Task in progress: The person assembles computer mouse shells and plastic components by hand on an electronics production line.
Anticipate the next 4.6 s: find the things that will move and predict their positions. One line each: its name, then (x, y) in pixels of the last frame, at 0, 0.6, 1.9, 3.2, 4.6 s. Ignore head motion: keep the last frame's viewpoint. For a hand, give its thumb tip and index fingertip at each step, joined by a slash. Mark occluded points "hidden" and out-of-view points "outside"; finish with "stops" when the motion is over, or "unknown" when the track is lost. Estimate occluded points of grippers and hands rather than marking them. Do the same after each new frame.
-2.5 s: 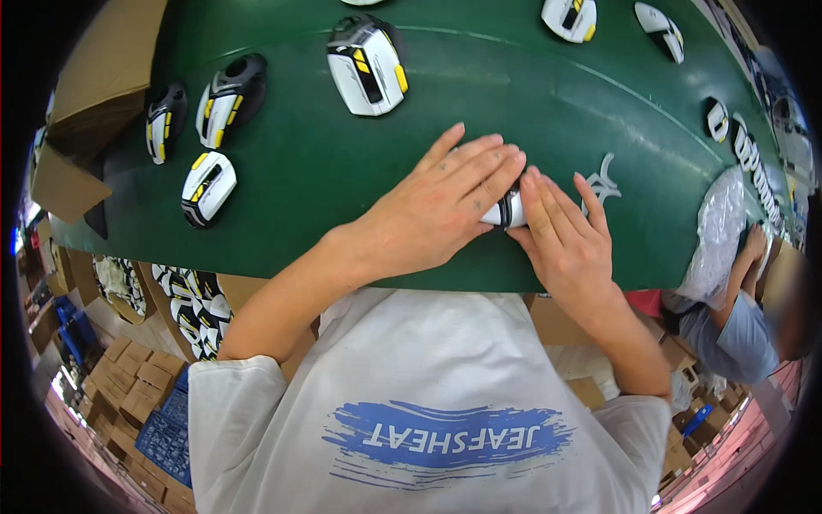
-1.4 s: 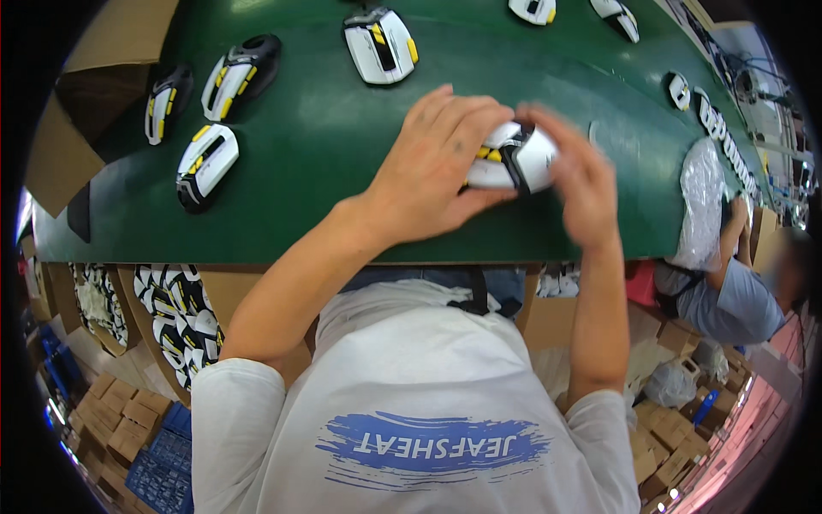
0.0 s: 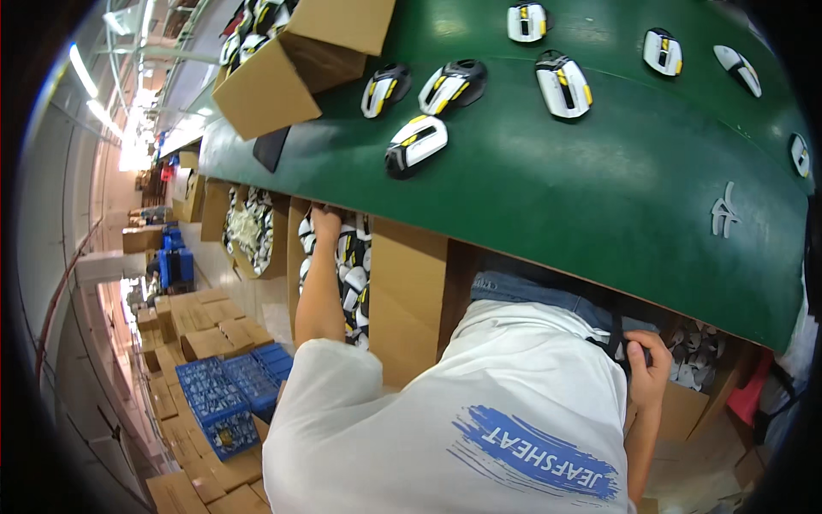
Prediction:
bunch of white mouse covers: hidden hidden hidden (722, 379) (795, 260)
left hand: (334, 204)/(323, 190) (322, 228)/(301, 215) (656, 333)/(676, 315) (676, 336)/(710, 324) (786, 171)/(780, 160)
right hand: (624, 348)/(624, 343) (624, 319)/(623, 307) (689, 287)/(705, 284) (715, 384)/(723, 372) (722, 353)/(722, 350)

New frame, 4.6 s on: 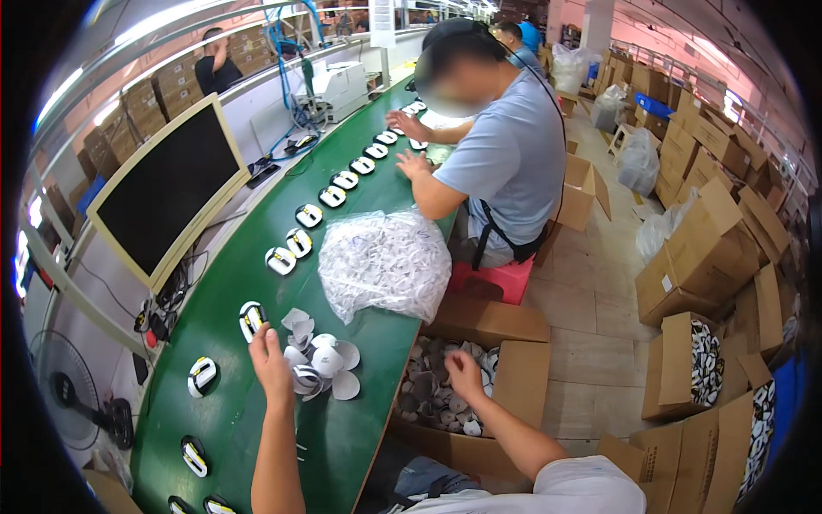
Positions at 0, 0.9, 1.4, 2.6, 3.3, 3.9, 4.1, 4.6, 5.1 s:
white, black and yellow mouse shell: (194, 456) (194, 456) (194, 456) (194, 456) (194, 456) (194, 456) (194, 456) (194, 456) outside
bunch of white mouse covers: hidden hidden hidden (472, 360) (300, 405) (293, 383) (282, 400) stops
left hand: (267, 331)/(266, 324) (428, 398)/(409, 397) (437, 385)/(418, 381) (464, 368)/(455, 364) (297, 423)/(280, 403) (284, 384)/(272, 370) (273, 390)/(258, 377) (223, 449)/(221, 437) outside
right hand: (446, 359)/(446, 354) (449, 385)/(461, 382) (435, 394)/(430, 383) (474, 366)/(459, 367) (329, 396)/(313, 389) (305, 370)/(298, 349) (301, 380)/(287, 359) (322, 383)/(312, 376) (313, 505)/(303, 507)

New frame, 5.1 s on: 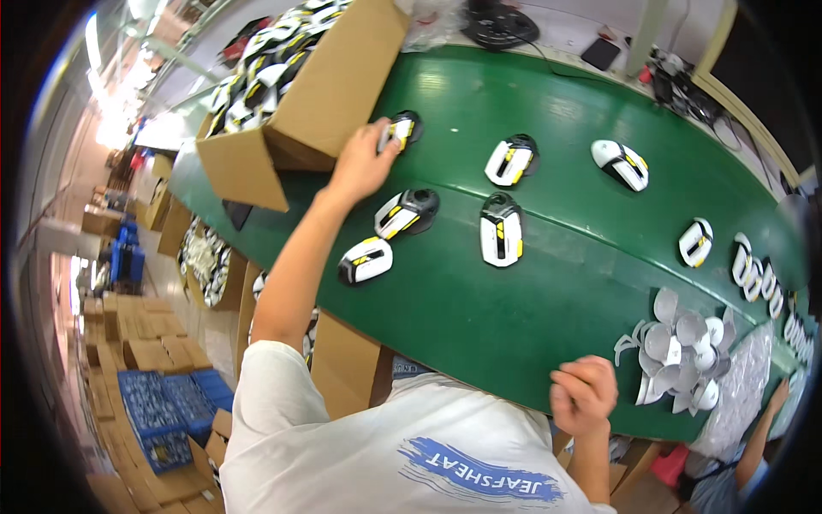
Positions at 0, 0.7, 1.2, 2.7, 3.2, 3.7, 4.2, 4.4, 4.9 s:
white, black and yellow mouse shell: (399, 132) (524, 354) (544, 335) (509, 333) (512, 344) stops
white mouse cover with logo: hidden hidden (552, 370) (577, 319) stops
small curved translucent plastic strip: hidden hidden hidden (625, 343) (599, 381) (516, 370) (524, 390) (511, 385) (523, 377)
left hand: (397, 140)/(383, 119) (502, 365)/(555, 335) (509, 362)/(507, 353) (493, 350)/(521, 307) (506, 371)/(530, 322) (509, 385)/(511, 378) (508, 396)/(525, 388) (501, 396)/(516, 390) (508, 397)/(514, 389)
right hand: (555, 383)/(555, 376) (642, 332)/(651, 331) (538, 373)/(532, 363) (621, 354)/(632, 339) (604, 384)/(610, 363) (524, 376)/(530, 355) (509, 402)/(510, 368) (509, 402)/(517, 377) (514, 385)/(538, 360)

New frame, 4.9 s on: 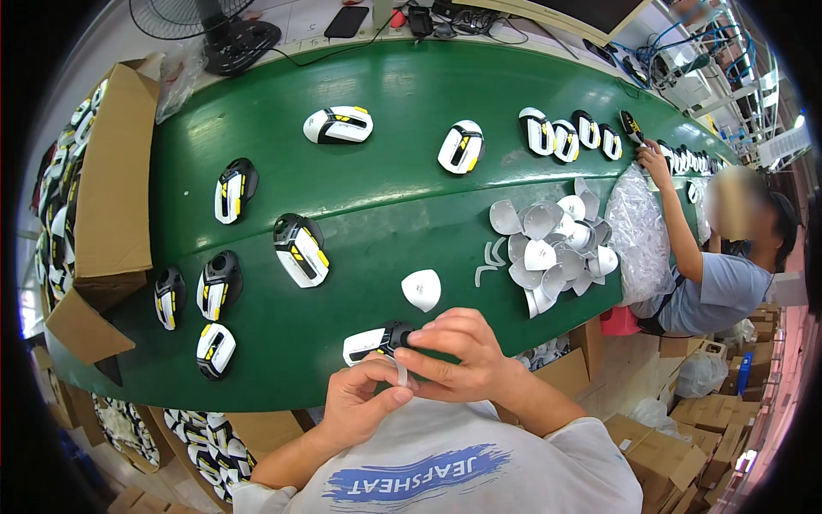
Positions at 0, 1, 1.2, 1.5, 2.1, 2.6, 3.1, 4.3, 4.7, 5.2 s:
white mouse cover with logo: (421, 289) (421, 289) (421, 289) (421, 289) (421, 289) (421, 289) (419, 335) hidden (405, 333) (407, 335)
small curved translucent plastic strip: (402, 371) (419, 346) hidden hidden hidden hidden hidden hidden hidden hidden
left hand: (404, 394)/(404, 384) (386, 374)/(370, 327) (390, 372)/(376, 321) (392, 371)/(383, 323) (394, 368)/(387, 319) (386, 361)/(378, 313) (392, 359)/(379, 307) (397, 352)/(385, 312) (394, 347)/(377, 306) (394, 350)/(374, 308)
right hand: (401, 381)/(399, 354) (426, 360)/(418, 331) (419, 353)/(405, 334) (422, 356)/(404, 338) (451, 350)/(419, 347) (436, 295)/(416, 268) (427, 355)/(406, 319) (364, 273)/(347, 233) (433, 268)/(420, 225) (372, 265)/(362, 224)

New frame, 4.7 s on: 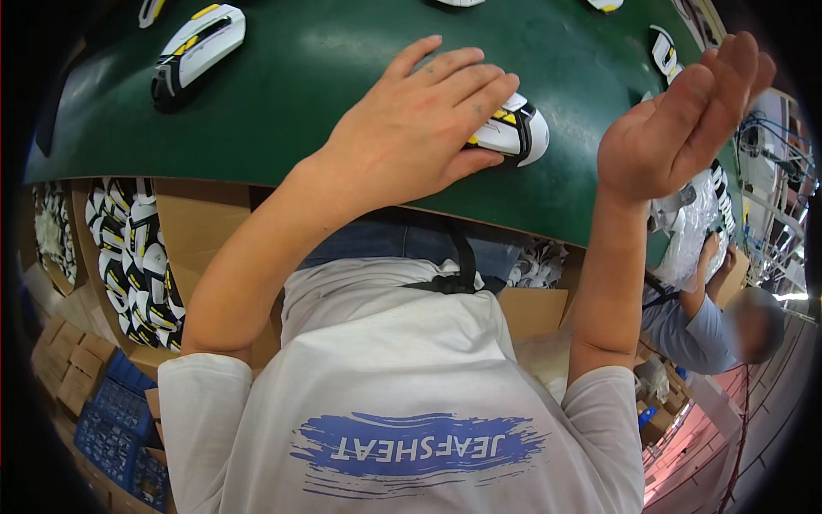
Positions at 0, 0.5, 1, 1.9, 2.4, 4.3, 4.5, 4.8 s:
white, black and yellow mouse shell: (501, 128) (496, 134) (504, 122) (496, 124) (532, 130) (544, 90) stops
white mouse cover with logo: (536, 135) (535, 140) (534, 145) (544, 133) (551, 126) (521, 89) stops
left hand: (486, 153)/(513, 82) (483, 157)/(507, 81) (486, 144)/(511, 71) (487, 140)/(503, 67) (495, 161)/(498, 80) (598, 38)/(657, 56) (650, 33)/(693, 43) (631, 51)/(678, 49)
right hand: (699, 72)/(708, 32) (614, 14)/outside (568, 29)/outside (538, 4)/outside (569, 153)/(563, 97) (616, 175)/(617, 156) (623, 180)/(623, 160) (619, 170)/(618, 152)

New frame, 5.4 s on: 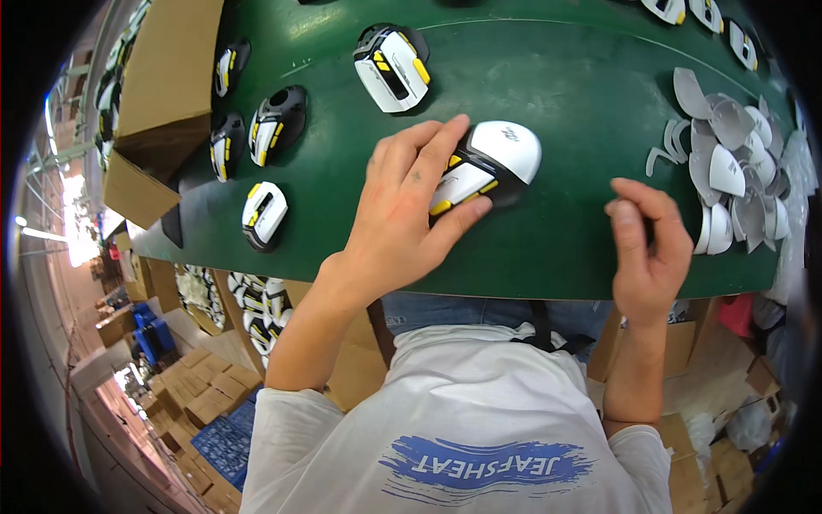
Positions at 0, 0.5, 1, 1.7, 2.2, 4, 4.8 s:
white, black and yellow mouse shell: (478, 170) (476, 249) (490, 197) (502, 194) (515, 187) (264, 7) (264, 7)
white mouse cover with logo: (506, 148) (539, 228) (541, 181) (545, 178) (548, 176) hidden hidden
left hand: (477, 211)/(461, 121) (485, 294)/(483, 176) (501, 228)/(503, 153) (519, 220)/(506, 139) (515, 218)/(499, 139) (255, 292)/(233, 295) (257, 61)/(247, 40)
right hand: (614, 210)/(618, 184) (535, 289)/(548, 206) (546, 212)/(540, 170) (523, 69)/(560, 123) unknown

